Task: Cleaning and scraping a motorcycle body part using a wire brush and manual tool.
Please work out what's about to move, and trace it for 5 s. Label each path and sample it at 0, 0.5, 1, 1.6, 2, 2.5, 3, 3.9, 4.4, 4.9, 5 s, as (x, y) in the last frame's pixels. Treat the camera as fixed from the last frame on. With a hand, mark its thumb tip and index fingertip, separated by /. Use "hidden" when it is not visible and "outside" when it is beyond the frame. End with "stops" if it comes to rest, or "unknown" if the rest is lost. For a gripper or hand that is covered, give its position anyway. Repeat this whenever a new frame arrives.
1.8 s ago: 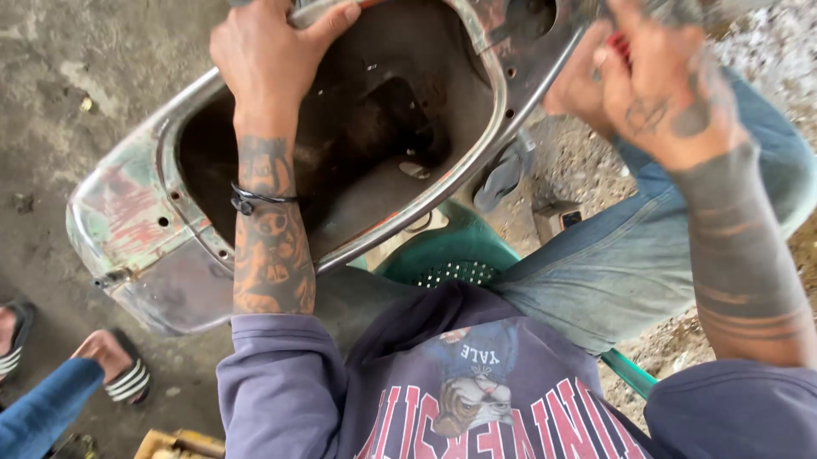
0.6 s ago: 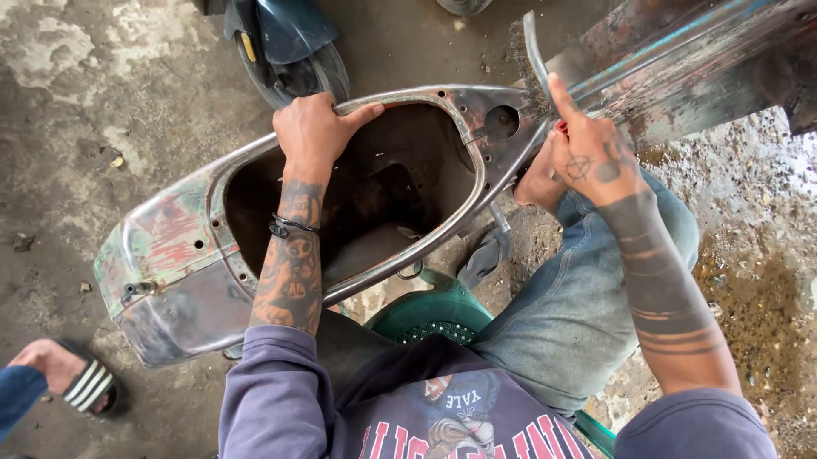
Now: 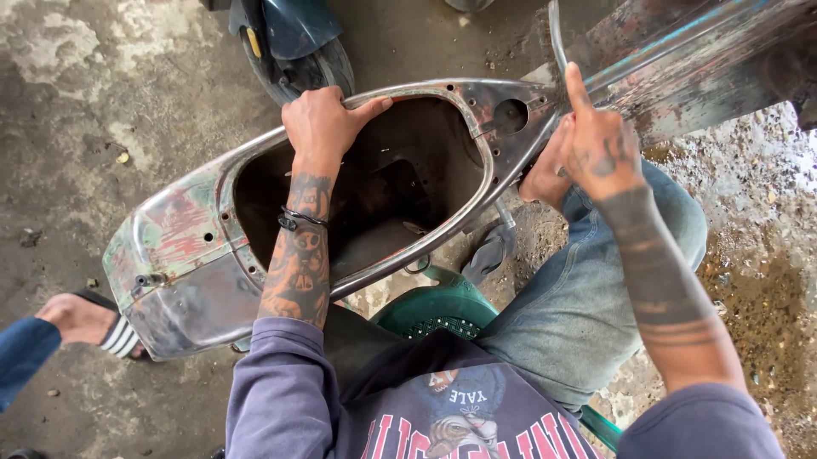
wire brush with red handle: (566, 69) (540, 132) (526, 127) (548, 87) (527, 119) (528, 117) (523, 122) (558, 63) (545, 63) (557, 72) (555, 71)
right hand: (569, 126)/(579, 67) (556, 181)/(557, 126) (545, 180)/(542, 123) (553, 151)/(561, 91) (543, 180)/(540, 119) (541, 177)/(543, 117) (541, 182)/(540, 122) (558, 129)/(572, 65) (554, 128)/(563, 63) (565, 135)/(570, 73) (565, 133)/(570, 69)

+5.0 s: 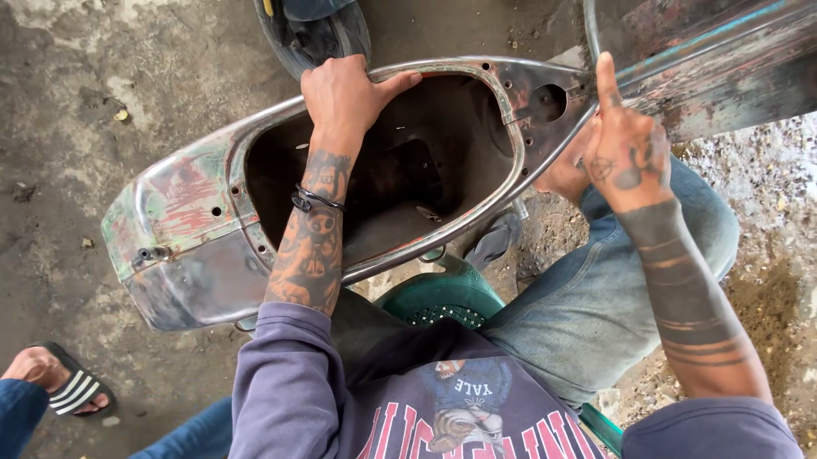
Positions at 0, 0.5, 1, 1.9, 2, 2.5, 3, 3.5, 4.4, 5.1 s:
wire brush with red handle: (596, 54) (598, 45) (590, 49) (565, 104) (573, 92) (561, 103) (568, 96) (574, 78) (625, 49) (561, 98)
right hand: (596, 124)/(613, 53) (598, 115)/(617, 45) (589, 124)/(607, 52) (577, 167)/(587, 97) (582, 157)/(596, 89) (570, 165)/(582, 98) (574, 158)/(588, 90) (575, 141)/(596, 75) (613, 122)/(634, 63) (577, 161)/(578, 95)

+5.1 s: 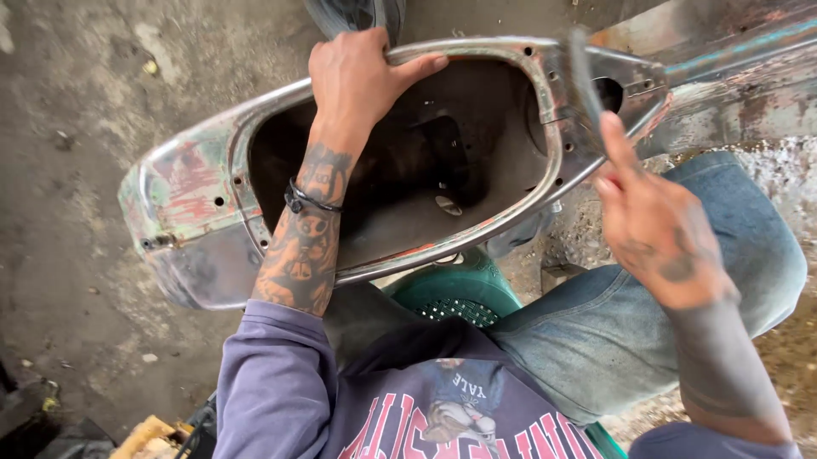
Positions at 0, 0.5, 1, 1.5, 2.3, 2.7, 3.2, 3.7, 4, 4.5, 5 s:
wire brush with red handle: (595, 112) (597, 138) (607, 166) (563, 43) (584, 130) (566, 55) (580, 132) (569, 122) (559, 57) (575, 135) (571, 117)
left hand: (442, 63)/(379, 66) (437, 67)/(377, 73) (438, 62)/(381, 70) (435, 57)/(377, 63) (423, 57)/(367, 66) (423, 53)/(365, 61) (427, 54)/(371, 64) stops
right hand: (603, 187)/(616, 111) (609, 204)/(612, 135) (623, 230)/(624, 163) (567, 126)/(585, 48) (594, 195)/(601, 132) (569, 133)/(589, 57) (587, 203)/(595, 132) (578, 195)/(584, 121) (571, 134)/(578, 62) (587, 202)/(588, 137) (578, 186)/(586, 109)

